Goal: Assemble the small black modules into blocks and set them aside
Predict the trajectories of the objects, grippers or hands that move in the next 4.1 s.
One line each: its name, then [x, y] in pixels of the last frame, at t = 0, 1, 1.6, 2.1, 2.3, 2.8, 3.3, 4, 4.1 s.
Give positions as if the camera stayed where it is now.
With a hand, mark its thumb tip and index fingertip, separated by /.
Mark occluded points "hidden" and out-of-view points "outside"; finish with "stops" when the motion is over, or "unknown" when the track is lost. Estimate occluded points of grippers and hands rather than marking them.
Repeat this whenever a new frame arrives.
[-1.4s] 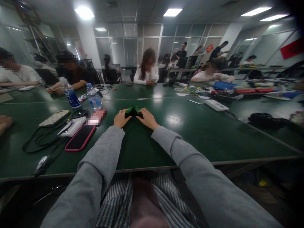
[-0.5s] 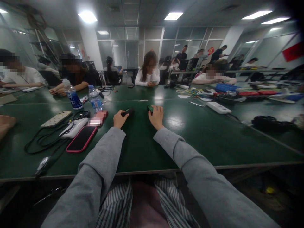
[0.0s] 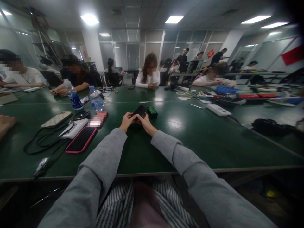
black module with exposed circuitry: [138, 115] [132, 117] [131, 119] [132, 119] [132, 118] [131, 117] stops
black module cover: [141, 111] [135, 115] [139, 110] [140, 116] [140, 116] [140, 115] stops
left hand: [136, 115]/[134, 114] [131, 111]/[135, 114] [129, 109]/[134, 114] stops
right hand: [137, 114]/[143, 111] [135, 119]/[136, 111] [141, 114]/[143, 108] [141, 116]/[144, 112] [140, 115]/[142, 108] [133, 124]/[134, 113] [132, 120]/[134, 112] [130, 124]/[132, 116] [133, 122]/[132, 115]

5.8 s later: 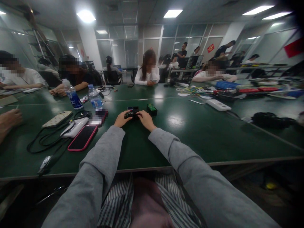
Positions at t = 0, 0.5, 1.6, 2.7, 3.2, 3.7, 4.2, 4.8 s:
black module with exposed circuitry: [152, 108] [152, 108] [151, 107] [137, 104] [133, 105] [134, 106] [126, 113] [126, 112]
black module cover: [152, 112] [152, 112] [150, 111] [135, 107] [134, 110] [135, 111] [129, 110] [129, 107]
left hand: [133, 118]/[132, 111] [133, 118]/[131, 112] [132, 116]/[130, 112] [132, 104]/[133, 104] [131, 104]/[132, 105] [129, 103]/[133, 107] [123, 102]/[133, 106] [123, 103]/[133, 106]
right hand: [139, 115]/[136, 114] [140, 116]/[138, 112] [151, 112]/[152, 107] [136, 110]/[140, 101] [133, 109]/[137, 106] [138, 110]/[140, 105] [129, 121]/[127, 109] [129, 116]/[130, 106]

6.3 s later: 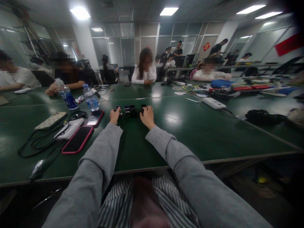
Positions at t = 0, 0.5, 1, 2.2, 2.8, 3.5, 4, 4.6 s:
left hand: [121, 107]/[119, 109] [120, 108]/[120, 108] [119, 106]/[118, 105] [117, 107]/[118, 107] [122, 114]/[118, 109] [124, 116]/[119, 109] stops
right hand: [142, 113]/[143, 109] [141, 114]/[140, 109] [143, 112]/[139, 109] stops

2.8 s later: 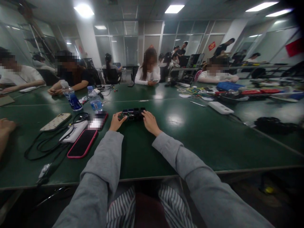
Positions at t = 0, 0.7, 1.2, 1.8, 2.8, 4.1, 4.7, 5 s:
left hand: [126, 117]/[122, 112] [128, 120]/[123, 112] [128, 121]/[124, 112] [128, 120]/[123, 111] [133, 121]/[132, 114] stops

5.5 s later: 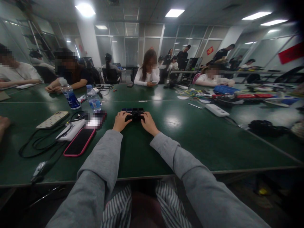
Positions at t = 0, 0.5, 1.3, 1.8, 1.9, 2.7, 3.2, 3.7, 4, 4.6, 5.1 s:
right hand: [143, 120]/[140, 115] [142, 120]/[141, 115] [142, 120]/[140, 113] [149, 116]/[153, 106] [147, 116]/[150, 107] [140, 118]/[143, 108] [141, 117]/[144, 108] [142, 117]/[144, 109] [140, 120]/[139, 112] [140, 122]/[138, 114] [139, 123]/[137, 115]

